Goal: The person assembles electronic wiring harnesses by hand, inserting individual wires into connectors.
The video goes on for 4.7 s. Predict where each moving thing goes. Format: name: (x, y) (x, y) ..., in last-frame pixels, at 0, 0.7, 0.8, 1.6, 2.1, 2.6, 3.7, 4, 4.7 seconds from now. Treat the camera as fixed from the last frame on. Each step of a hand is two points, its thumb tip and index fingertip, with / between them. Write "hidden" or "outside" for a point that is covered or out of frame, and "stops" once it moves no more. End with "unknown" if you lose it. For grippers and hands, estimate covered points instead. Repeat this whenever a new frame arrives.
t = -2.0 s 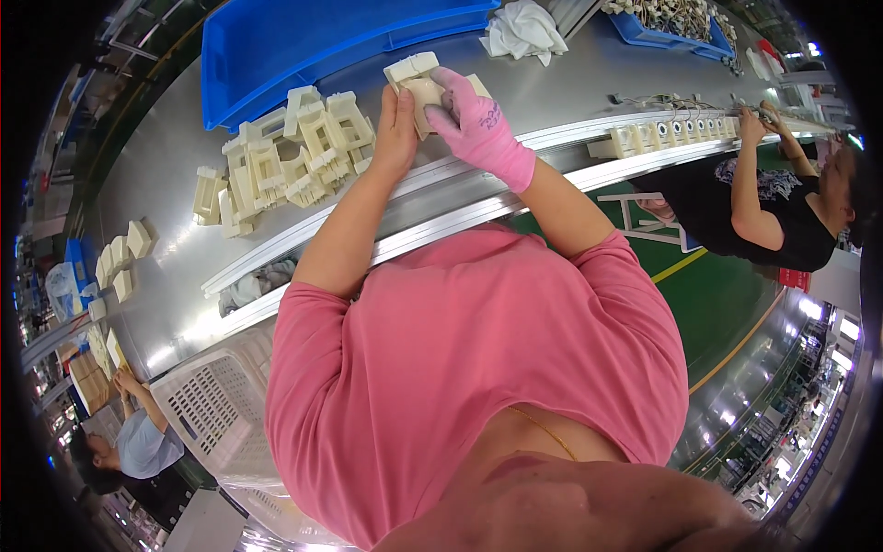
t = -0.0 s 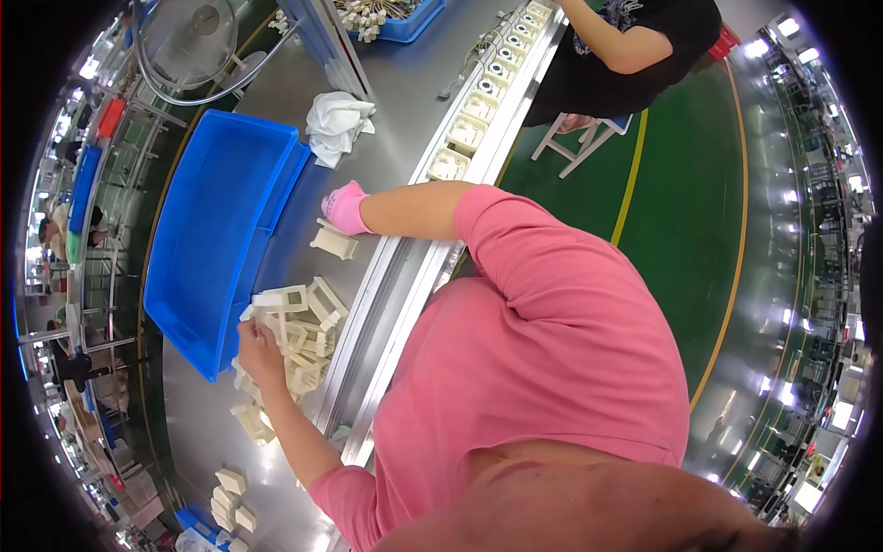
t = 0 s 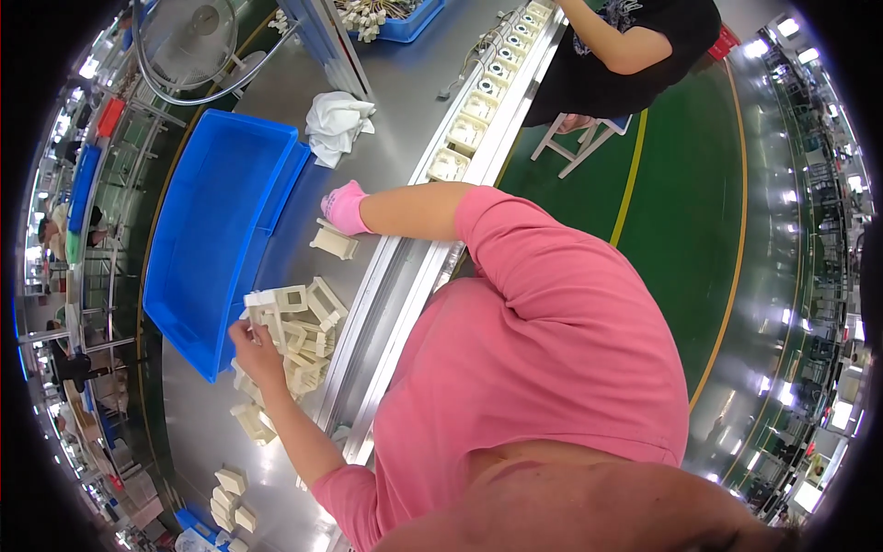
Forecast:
cream plastic housing frame: (263, 316) (287, 271) (284, 271) (347, 297) (427, 187) (437, 179) stops
cream plastic housing frame: hidden (308, 320) (308, 320) (308, 320) (329, 306) (319, 285) (294, 288) (293, 287) (283, 293)
cream plastic insert plate: (330, 222) (312, 262) (309, 261) (362, 278) hidden hidden hidden hidden hidden
left hand: (258, 327)/(250, 320) (299, 268)/(300, 254) (297, 270)/(299, 253) (369, 273)/(377, 264) (329, 301)/(335, 290) (306, 291)/(301, 284) (279, 281)/(290, 280) (279, 281)/(289, 281) (267, 287)/(277, 281)
right hand: (340, 224)/(329, 206) (319, 265)/(300, 244) (318, 266)/(297, 243) (358, 273)/(311, 249) (415, 180)/(400, 162) (345, 234)/(331, 217) (342, 256)/(324, 230) (344, 234)/(329, 207) (342, 218)/(342, 201)

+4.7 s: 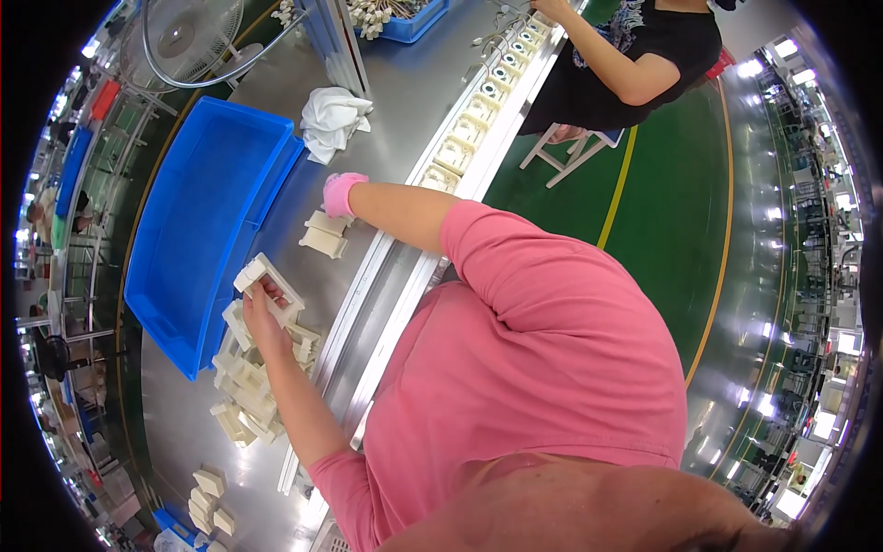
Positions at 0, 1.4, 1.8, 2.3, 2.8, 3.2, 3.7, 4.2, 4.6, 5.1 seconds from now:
cream plastic housing frame: (270, 288) (272, 260) (277, 270) (371, 282) (407, 231) (407, 231) (407, 231) (407, 231) (407, 231) hidden
cream plastic housing frame: hidden (265, 315) (265, 315) (265, 315) (288, 305) (263, 302) (272, 279) (263, 269) (264, 280) (309, 308)
cream plastic insert plate: (331, 186) (294, 259) (291, 265) hidden hidden hidden hidden hidden hidden hidden
cream plastic insert plate: hidden hidden hidden (336, 212) (336, 212) (342, 203) (305, 207) (282, 271) (275, 280) (313, 301)
left hand: (254, 281)/(264, 276) (278, 268)/(280, 248) (288, 260)/(289, 246) (321, 275)/(318, 263) (266, 299)/(258, 291) (254, 280)/(232, 262) (269, 268)/(271, 263) (267, 271)/(271, 252) (273, 265)/(278, 249) (325, 277)/(333, 264)
right hand: (331, 216)/(333, 199) (301, 265)/(281, 241) (307, 277)/(278, 260) (369, 264)/(345, 238) (352, 196)/(343, 180) (353, 200)/(347, 180) (317, 196)/(325, 188) (300, 267)/(276, 235) (300, 276)/(270, 253) (323, 277)/(285, 257)

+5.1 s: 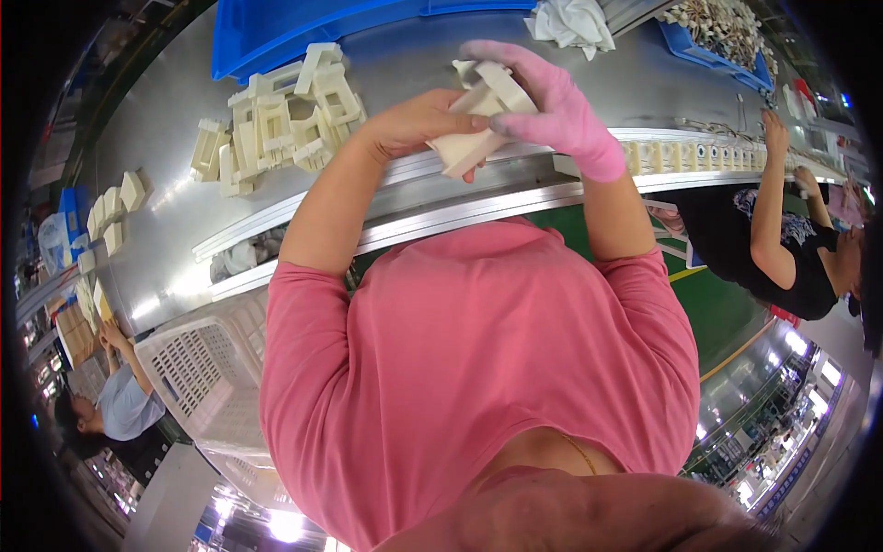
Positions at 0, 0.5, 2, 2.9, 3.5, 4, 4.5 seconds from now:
cream plastic housing frame: (480, 121) (554, 152) (538, 169) (538, 169) hidden hidden hidden
cream plastic housing frame: (338, 97) (342, 90) (438, 51) (448, 60) (458, 172) (517, 167) (517, 167)
cream plastic housing frame: hidden hidden (348, 124) (348, 124) (348, 124) (348, 144) (389, 134)
cream plastic insert plate: hidden (493, 75) (452, 70) (450, 74) hidden hidden hidden
cream plastic insert plate: hidden (514, 75) (514, 75) (514, 75) (514, 75) (514, 75) (499, 61)
left hand: (477, 110)/(484, 108) (321, 87)/(327, 62) (427, 55)/(444, 56) (445, 54)/(455, 42) (452, 146)/(462, 142) (364, 116)/(363, 115) (383, 114)/(386, 112)
right hand: (497, 111)/(478, 58) (533, 152)/(532, 123) (454, 76)/(459, 50) (456, 93)/(450, 56) (469, 162)/(471, 155) (477, 122)/(483, 106) (494, 86)/(501, 59)

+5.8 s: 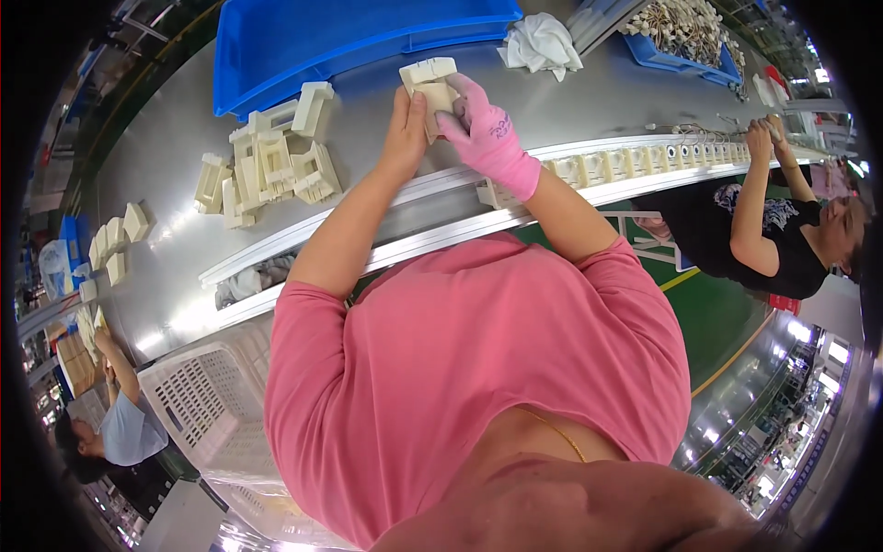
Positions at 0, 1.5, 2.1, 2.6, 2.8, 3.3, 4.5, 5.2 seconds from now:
cream plastic housing frame: (429, 86) (440, 116) (469, 183) (471, 196) stops
cream plastic housing frame: (320, 168) (320, 168) (324, 177) (345, 173) (383, 158) (410, 152) (406, 89) (411, 91)
cream plastic insert plate: (455, 107) (455, 107) (455, 107) (452, 121) (445, 103) (448, 94) (414, 108) (421, 107)
left hand: (417, 90)/(430, 82) (443, 111)/(447, 105) (328, 177)/(329, 152) (347, 147)/(352, 141) (368, 151)/(378, 147) (394, 145)/(396, 137) (378, 98)/(381, 89) (400, 92)/(412, 84)
right hand: (442, 116)/(451, 80) (473, 112)/(462, 66) (439, 199)/(437, 165) (435, 114)/(449, 91) (445, 124)/(451, 98) (451, 126)/(451, 84) (414, 111)/(427, 96) (429, 112)/(434, 77)

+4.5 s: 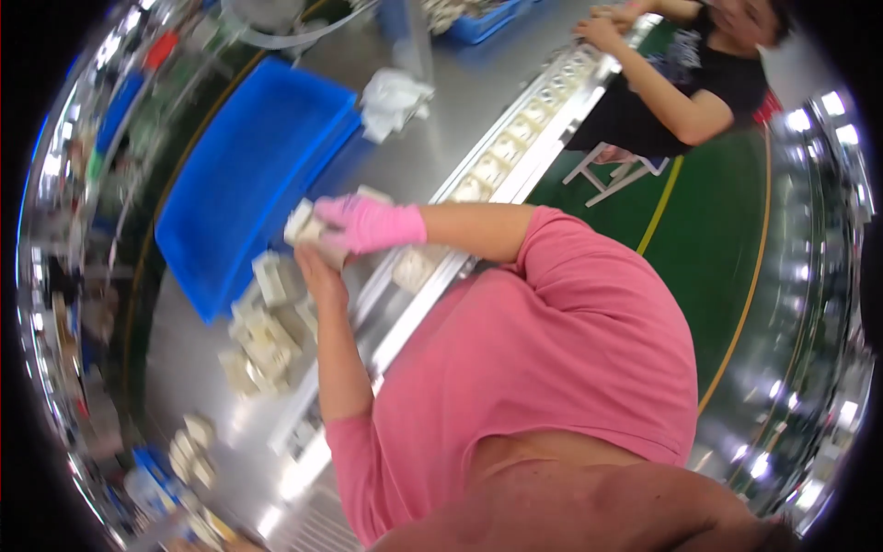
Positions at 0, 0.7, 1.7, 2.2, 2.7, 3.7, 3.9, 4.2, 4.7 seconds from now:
cream plastic housing frame: (312, 229) (308, 236) (382, 306) (391, 300) stops
cream plastic housing frame: hidden (316, 320) (316, 320) (330, 306) (337, 307) (311, 236) (309, 235) (319, 240) (356, 312)
cream plastic insert plate: (373, 196) (373, 196) (373, 196) (373, 196) (356, 204) (319, 249) (318, 249) (321, 253) hidden
left hand: (301, 247)/(302, 235) (307, 237)/(314, 221) (321, 266)/(326, 261) (329, 308)/(328, 311) (323, 289)/(325, 288) (312, 247)/(314, 235) (306, 249)/(311, 230) (323, 241)/(324, 228) (346, 291)/(355, 277)
right hand: (325, 244)/(328, 224) (333, 238)/(315, 212) (361, 314)/(362, 293) (353, 263)/(354, 246) (367, 214)/(365, 192) (335, 250)/(321, 219) (338, 251)/(315, 220) (343, 260)/(316, 235) (341, 301)/(326, 293)

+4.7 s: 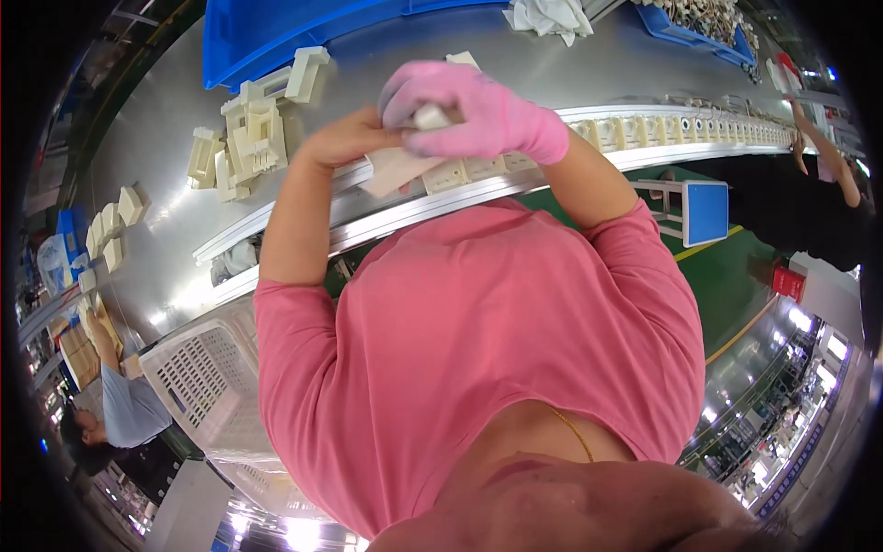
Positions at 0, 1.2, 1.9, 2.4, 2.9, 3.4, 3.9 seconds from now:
cream plastic housing frame: (407, 156) (403, 181) stops
cream plastic housing frame: (306, 75) (320, 85) (386, 46) (399, 50) (386, 151) (362, 194) (362, 194)
cream plastic insert plate: (462, 61) (456, 55) (399, 61) (393, 63) hidden hidden hidden
left hand: (410, 128)/(423, 123) (314, 77)/(302, 70) (375, 53)/(387, 50) (391, 54)/(401, 48) (388, 130)/(401, 123) (324, 176)/(333, 160) (246, 115)/(262, 96)
right hand: (417, 133)/(403, 114) (459, 86)/(460, 60) (407, 68)/(415, 40) (408, 89)/(400, 46) (393, 124)/(378, 106) (332, 160)/(328, 135) (461, 78)/(467, 60)

